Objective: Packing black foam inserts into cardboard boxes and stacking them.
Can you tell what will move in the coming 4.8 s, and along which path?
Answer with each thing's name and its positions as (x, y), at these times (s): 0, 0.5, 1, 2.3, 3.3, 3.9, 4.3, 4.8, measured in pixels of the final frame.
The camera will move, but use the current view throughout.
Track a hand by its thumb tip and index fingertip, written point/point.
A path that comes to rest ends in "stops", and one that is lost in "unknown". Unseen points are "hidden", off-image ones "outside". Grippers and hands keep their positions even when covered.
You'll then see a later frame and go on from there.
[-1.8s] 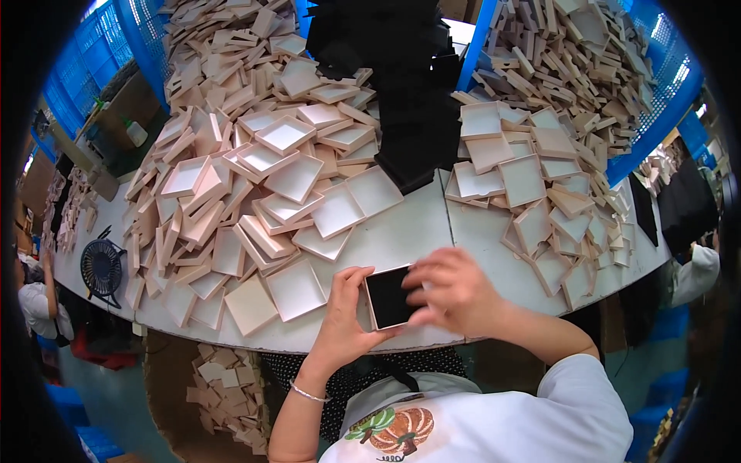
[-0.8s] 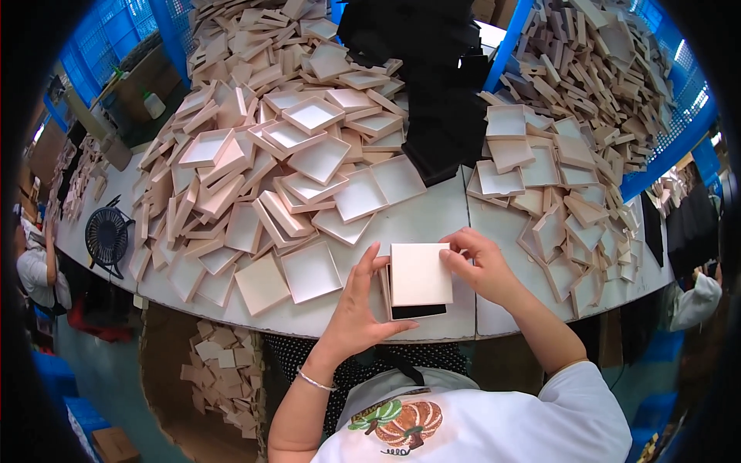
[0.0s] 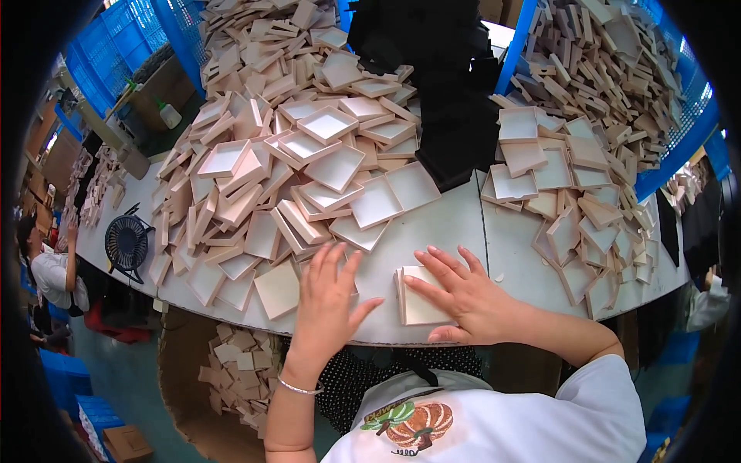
pale pink box lid: (426, 295) (440, 291) hidden hidden hidden hidden hidden hidden
pale pink box base: (324, 275) (402, 289) (438, 296) (434, 294) (438, 300) hidden hidden hidden
black foam insert: hidden (448, 165) (461, 145) (436, 299) (436, 299) hidden hidden hidden
pale pink box lid: (564, 235) (564, 235) (564, 235) (564, 235) (448, 272) (431, 294) (437, 290) hidden
pale pink box base: (278, 289) (278, 289) (278, 289) (278, 289) (278, 289) (278, 289) (304, 299) (453, 295)
left hand: (377, 305)/(360, 255) (424, 308)/(393, 248) (439, 331)/(417, 247) (435, 331)/(411, 259) (443, 330)/(382, 245) (357, 306)/(315, 256) (322, 311)/(290, 275) (443, 334)/(430, 256)
right hand: (426, 333)/(409, 277) (468, 170)/(456, 159) (482, 161)/(479, 150) (492, 271)/(496, 243) (454, 260)/(442, 234) (431, 324)/(415, 275) (459, 212)/(453, 182) (468, 178)/(461, 171)

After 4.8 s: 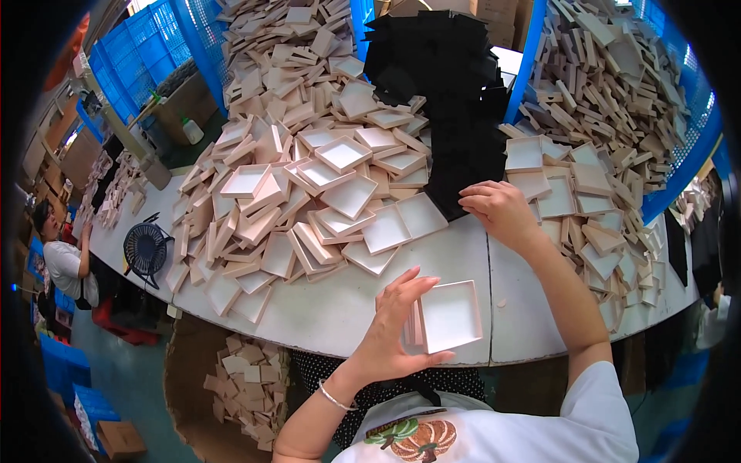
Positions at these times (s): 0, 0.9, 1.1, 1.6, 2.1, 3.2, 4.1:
pale pink box base: (449, 315) (440, 310) (443, 309) (434, 312) (407, 315) hidden hidden
black foam insert: (452, 199) (440, 304) (440, 304) (440, 304) hidden hidden hidden
pale pink box lid: (551, 266) (551, 266) (553, 262) (484, 277) (430, 316) (441, 311) (441, 311)
pale pink box base: (316, 245) (316, 245) (316, 245) (316, 245) (316, 245) (325, 230) (309, 256)
left hand: (442, 353)/(430, 279) (434, 349)/(424, 281) (435, 348)/(431, 280) (433, 350)/(391, 269) (436, 356)/(392, 272) (350, 251)/(304, 200) (340, 265)/(290, 231)
right hand: (472, 207)/(466, 200) (494, 311)/(500, 294) (546, 282)/(551, 270) (498, 255)/(482, 243) (427, 338)/(422, 285) (459, 211)/(451, 203) (461, 203)/(457, 201)

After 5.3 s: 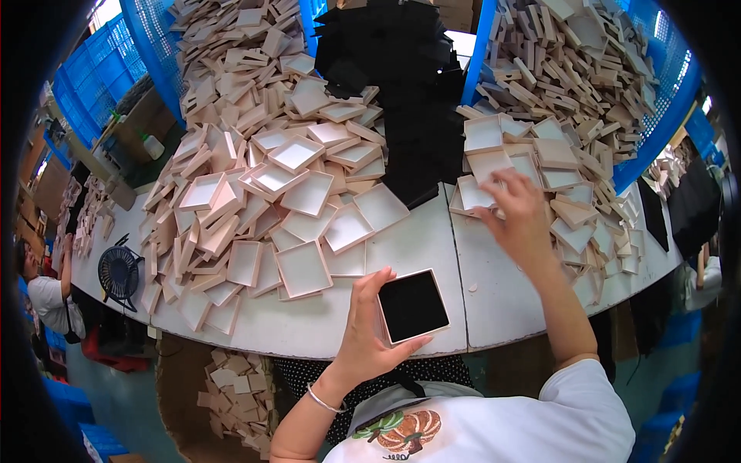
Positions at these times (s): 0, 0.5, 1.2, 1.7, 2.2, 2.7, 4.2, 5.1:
pale pink box base: (412, 307) (429, 305) (410, 313) hidden hidden hidden hidden hidden
pale pink box lid: (490, 164) (498, 161) (422, 294) (427, 309) (429, 308) (397, 319) hidden hidden
stack of closed pink boxes: (404, 310) (404, 310) (404, 310) (422, 314) (426, 312) (394, 324) hidden hidden
left hand: (428, 340)/(385, 264) (442, 336)/(401, 268) (438, 333)/(368, 254) (437, 344)/(403, 262) (418, 333)/(419, 272) (399, 361)/(368, 300) (336, 411)/(329, 411) (367, 434)/(362, 434)
right hand: (479, 212)/(488, 195) (488, 174)/(504, 145) (450, 328)/(425, 280) (447, 332)/(417, 306) (442, 328)/(422, 300) (493, 321)/(476, 265) (446, 302)/(428, 273) (444, 297)/(432, 274)

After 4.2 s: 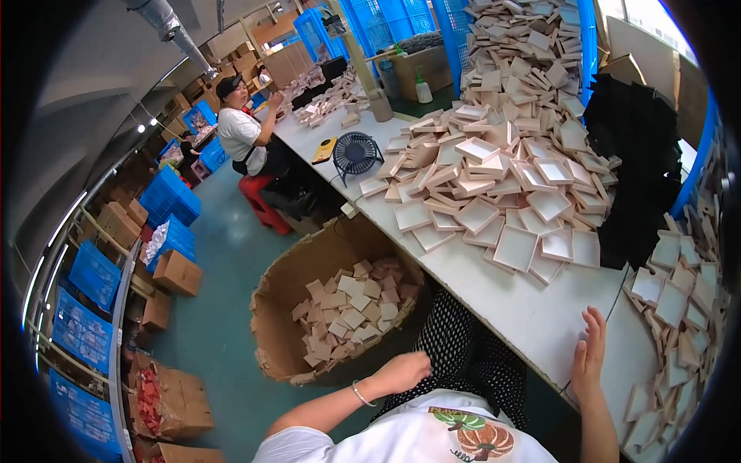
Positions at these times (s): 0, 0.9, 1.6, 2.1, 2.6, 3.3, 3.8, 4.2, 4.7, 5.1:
left hand: (427, 367)/(421, 364) (428, 400)/(422, 398) (471, 381)/(464, 379) (493, 382)/(511, 364) (518, 371)/(526, 358) (506, 379)/(516, 366) stops
right hand: (583, 339)/(585, 315) (582, 338)/(584, 320) (570, 348)/(577, 331) (567, 353)/(570, 331) (564, 352)/(568, 329) stops

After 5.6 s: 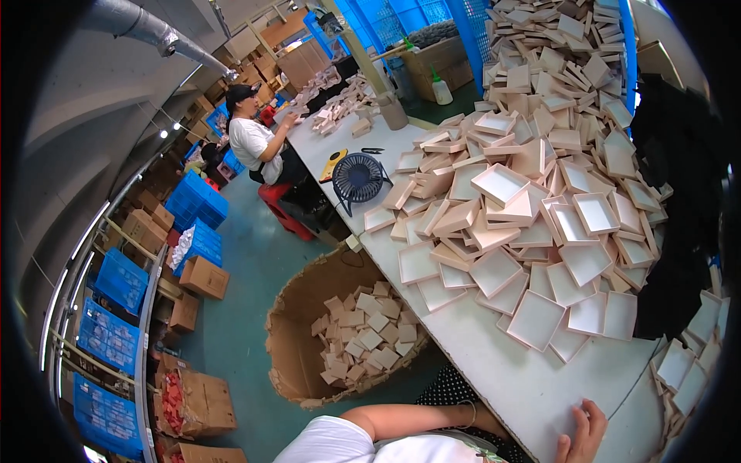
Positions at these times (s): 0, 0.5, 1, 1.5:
left hand: (505, 436)/(522, 419) (504, 434)/(520, 417) (497, 447)/(493, 443) (464, 306)/(448, 273)

